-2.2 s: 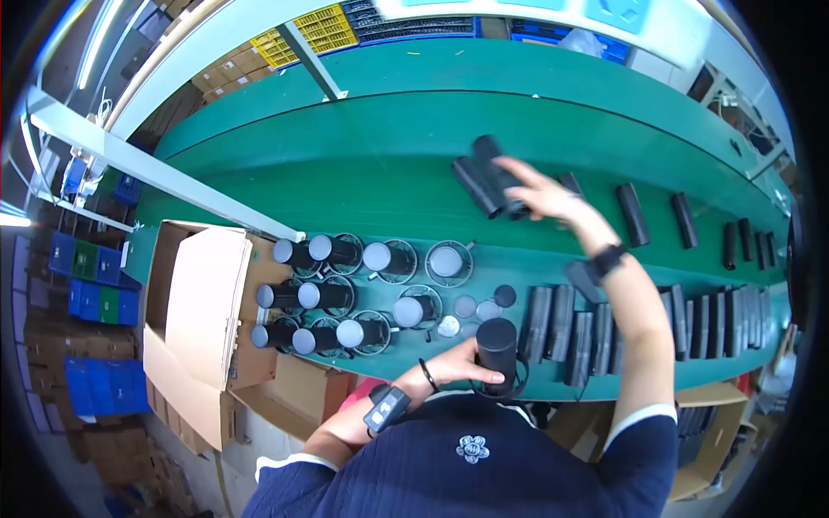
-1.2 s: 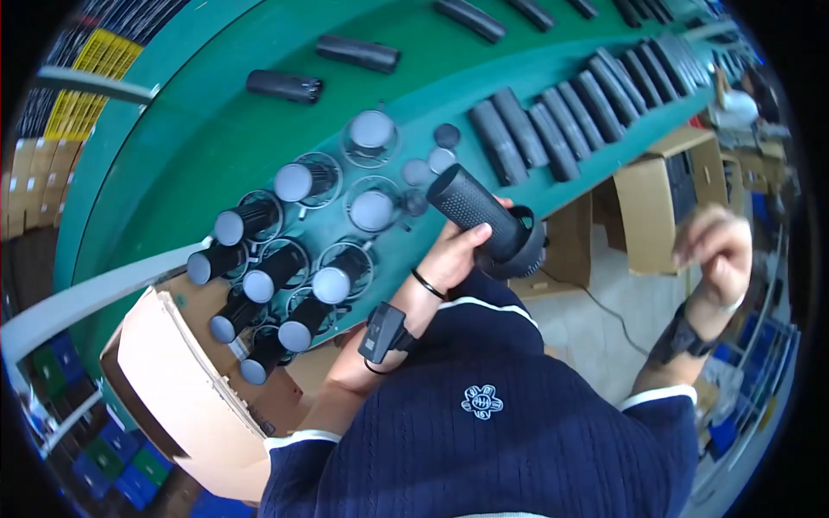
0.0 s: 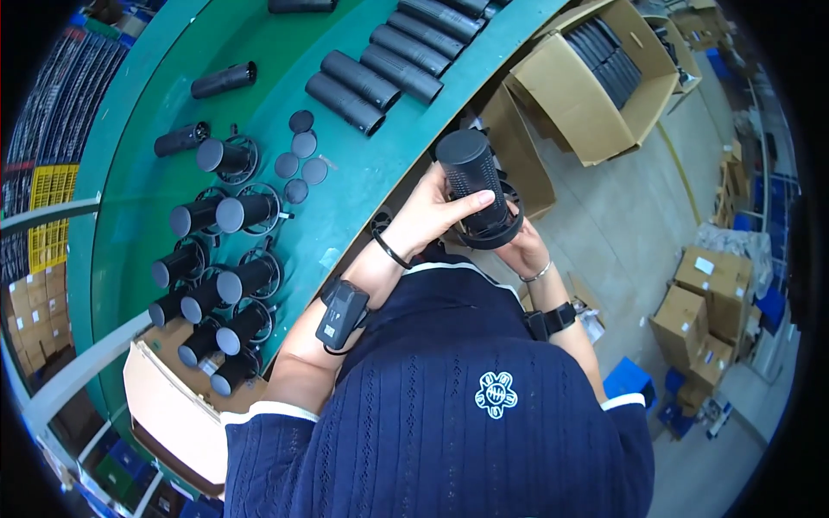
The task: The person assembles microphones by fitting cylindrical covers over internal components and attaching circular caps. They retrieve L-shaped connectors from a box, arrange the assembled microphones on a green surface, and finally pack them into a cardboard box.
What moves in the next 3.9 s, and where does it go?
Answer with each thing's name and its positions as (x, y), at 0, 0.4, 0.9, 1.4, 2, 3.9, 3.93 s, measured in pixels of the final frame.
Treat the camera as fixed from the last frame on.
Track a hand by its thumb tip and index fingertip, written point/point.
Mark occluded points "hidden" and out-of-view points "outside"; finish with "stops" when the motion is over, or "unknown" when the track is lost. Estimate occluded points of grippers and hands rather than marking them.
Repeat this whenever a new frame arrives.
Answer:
black microphone with shock mount: (478, 188) (485, 185) (486, 189) (339, 244) (284, 247) hidden hidden
open cardboard box of black parts: (516, 153) (516, 153) (516, 153) (516, 153) (516, 153) (471, 151) (473, 151)
left hand: (488, 192)/(483, 164) (486, 188)/(481, 156) (502, 206)/(485, 167) (362, 234)/(324, 228) (306, 238)/(262, 250) (457, 218)/(453, 214) (459, 218)/(455, 214)
right hand: (512, 231)/(493, 196) (517, 225)/(484, 214) (503, 201)/(475, 214) (486, 209)/(473, 223) (505, 217)/(498, 220) (491, 179)/(490, 174) (494, 180)/(494, 176)

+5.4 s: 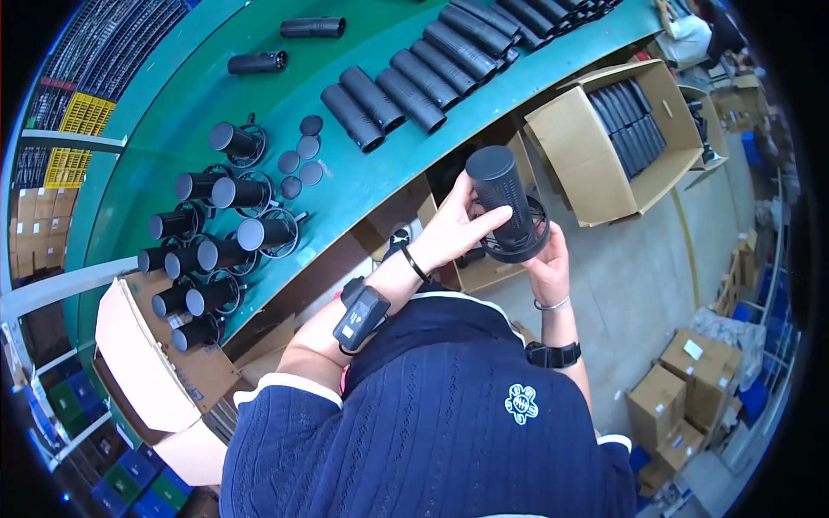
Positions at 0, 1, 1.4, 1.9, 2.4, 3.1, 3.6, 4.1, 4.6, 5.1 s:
black microphone with shock mount: (505, 202) (478, 192) (442, 194) (404, 182) (406, 180) (404, 179) (399, 178) (401, 185) (398, 170) (407, 173)
left hand: (508, 216)/(492, 164) (479, 186)/(470, 163) (396, 166)/(403, 174) (395, 152)/(400, 161) (400, 147)/(409, 174) (408, 145)/(400, 172) (376, 158)/(397, 165) (378, 163)/(394, 170) (375, 168)/(371, 152) (404, 175)/(381, 145)
right hand: (522, 257)/(538, 219) (520, 233)/(502, 210) (457, 214)/(466, 181) (417, 192)/(411, 161) (421, 199)/(401, 191) (422, 197)/(399, 187) (417, 179)/(416, 155) (418, 202)/(416, 166) (452, 176)/(437, 161) (461, 177)/(436, 175)

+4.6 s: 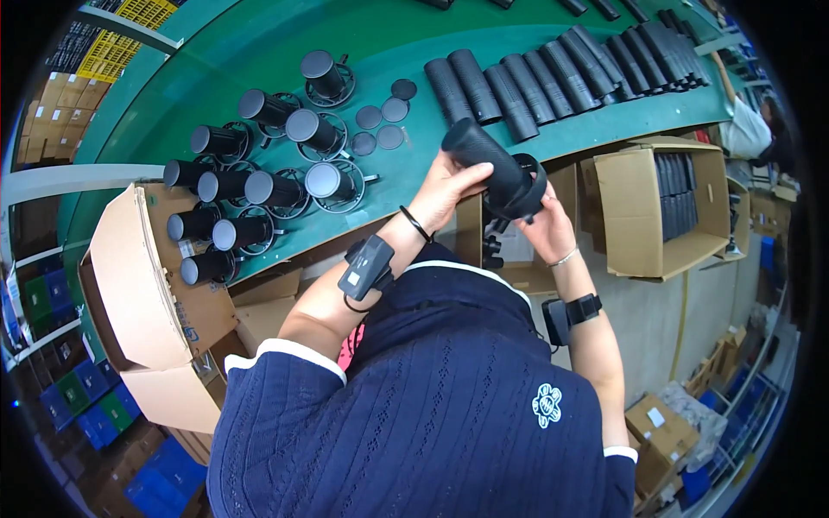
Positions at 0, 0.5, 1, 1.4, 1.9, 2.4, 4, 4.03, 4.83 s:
black microphone with shock mount: (496, 170) (502, 175) (506, 179) (503, 175) (396, 152) (405, 151) hidden hidden hidden
open cardboard box of black parts: (525, 236) (525, 236) (525, 236) (525, 236) (525, 236) (525, 236) (561, 231) (561, 231) (576, 275)
left hand: (484, 161)/(475, 142) (510, 179)/(490, 139) (517, 180)/(496, 138) (512, 175)/(485, 132) (418, 156)/(382, 132) (417, 163)/(382, 122) (441, 235)/(442, 231) (444, 238)/(446, 234) (486, 236)/(486, 237)
right hand: (542, 194)/(530, 174) (543, 196)/(521, 186) (538, 194)/(505, 201) (524, 189)/(496, 203) (522, 221)/(515, 227) (537, 288)/(534, 290) (473, 264)/(471, 262) (475, 268)/(472, 266) (522, 323)/(525, 321)

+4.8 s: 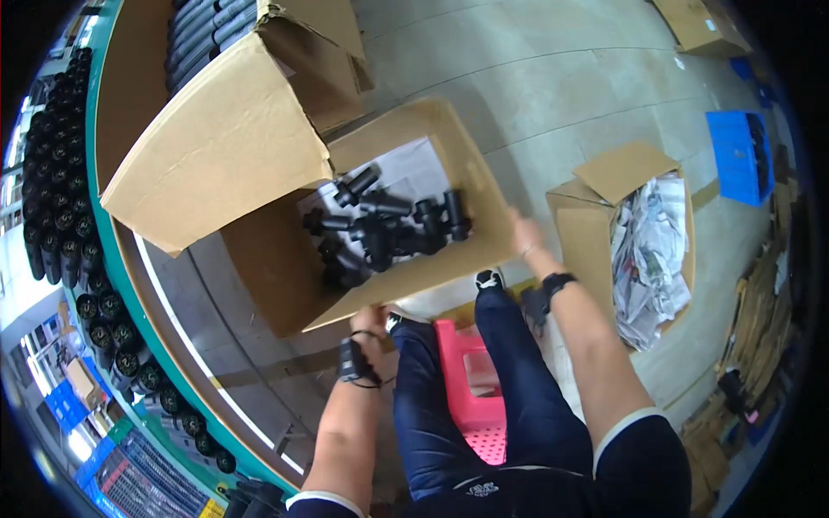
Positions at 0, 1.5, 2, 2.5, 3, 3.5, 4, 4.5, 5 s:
open cardboard box of black parts: (376, 218) (497, 34) (497, 34) hidden hidden hidden hidden hidden hidden
black cylindrical microphone body: hidden (119, 386) (119, 386) (119, 386) (114, 390) (110, 419) (169, 467) (153, 479) (153, 479)
black cylindrical microphone body: hidden (84, 336) (84, 336) (84, 336) (85, 334) (76, 330) (68, 346) (55, 377) (107, 516)
left hand: (371, 300)/(372, 299) (323, 379)/(325, 375) (134, 411)/(139, 400) (137, 398)/(152, 392) (124, 362)/(141, 389) (120, 403)/(130, 393) (183, 451)/(193, 468) (177, 465)/(179, 459) (127, 498)/(129, 475)
right hand: (504, 229)/(501, 217) (498, 115)/(492, 117) (194, 274)/(209, 283) (87, 327)/(75, 319) (94, 317)/(82, 312) (87, 312)/(76, 298) (84, 327)/(72, 311) (60, 349)/(57, 335) (109, 487)/(105, 473)

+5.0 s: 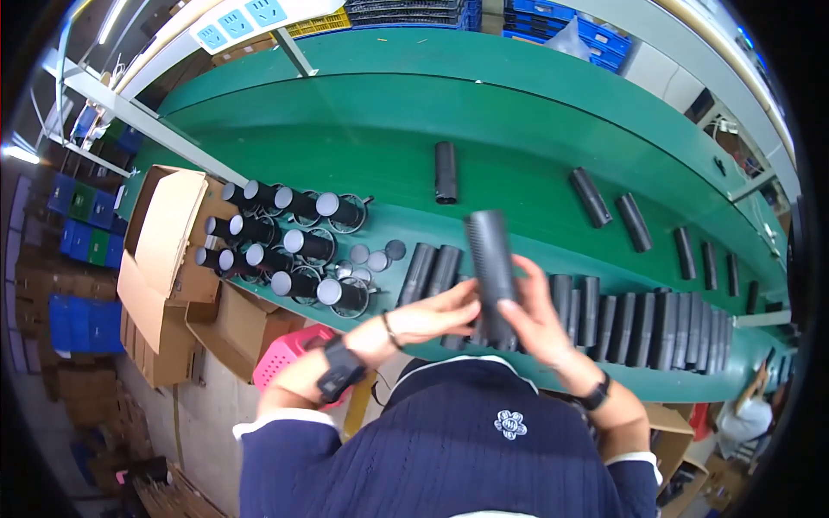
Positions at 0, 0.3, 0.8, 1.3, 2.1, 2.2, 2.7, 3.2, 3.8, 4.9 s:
black cylindrical microphone body: (446, 172) (446, 172) (446, 172) (466, 161) (487, 169) stops
black cylindrical microphone body: (492, 276) (412, 185) (382, 140) (401, 151) stops
black cylindrical microphone body: (416, 275) (416, 275) (416, 275) (418, 272) (422, 268) (420, 272) (437, 285) (402, 206) (358, 132) (367, 160)
left hand: (475, 300)/(485, 285) (430, 199)/(418, 196) (392, 167)/(366, 152) (478, 198)/(444, 176) (428, 278)/(407, 259) (426, 279)/(405, 261) (439, 307)/(437, 266) (425, 223)/(407, 208) (357, 153)/(347, 141) (445, 309)/(452, 273)
right hand: (502, 311)/(516, 258) (516, 299)/(515, 280) (574, 272)/(571, 261) (607, 237)/(622, 210) (519, 326)/(516, 332) (498, 339)/(495, 336) (451, 309)/(445, 264) (455, 315)/(445, 294) (532, 361)/(534, 341) (482, 294)/(477, 281)

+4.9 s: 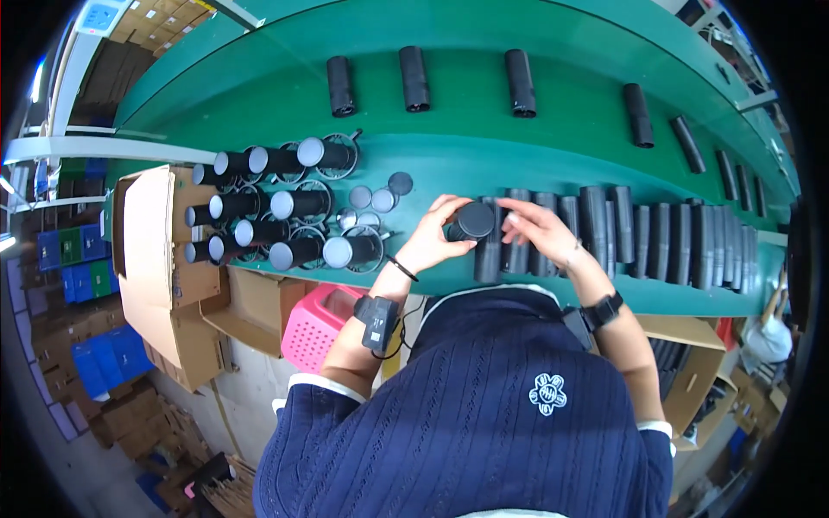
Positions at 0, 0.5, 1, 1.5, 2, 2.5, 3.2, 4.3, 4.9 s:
black cylindrical microphone body: (471, 221) (469, 219) (463, 168) (298, 201) (378, 171) (292, 86) (295, 99) stops
black cylindrical microphone body: (488, 253) (488, 253) (488, 253) (488, 253) (488, 253) (488, 253) (488, 253) (387, 166) (247, 92)
left hand: (473, 245)/(472, 201) (482, 233)/(461, 190) (479, 187)/(474, 166) (328, 224)/(321, 196) (378, 246)/(360, 211) (245, 241)/(245, 232) (232, 253)/(234, 246) (388, 234)/(363, 173) (235, 265)/(236, 250)
right hand: (511, 220)/(502, 205) (486, 211)/(475, 193) (474, 219)/(480, 165) (480, 249)/(468, 230) (408, 212)/(402, 177) (302, 100)/(296, 74) (331, 71)/(334, 68) (406, 225)/(415, 131) (265, 102)/(245, 87)

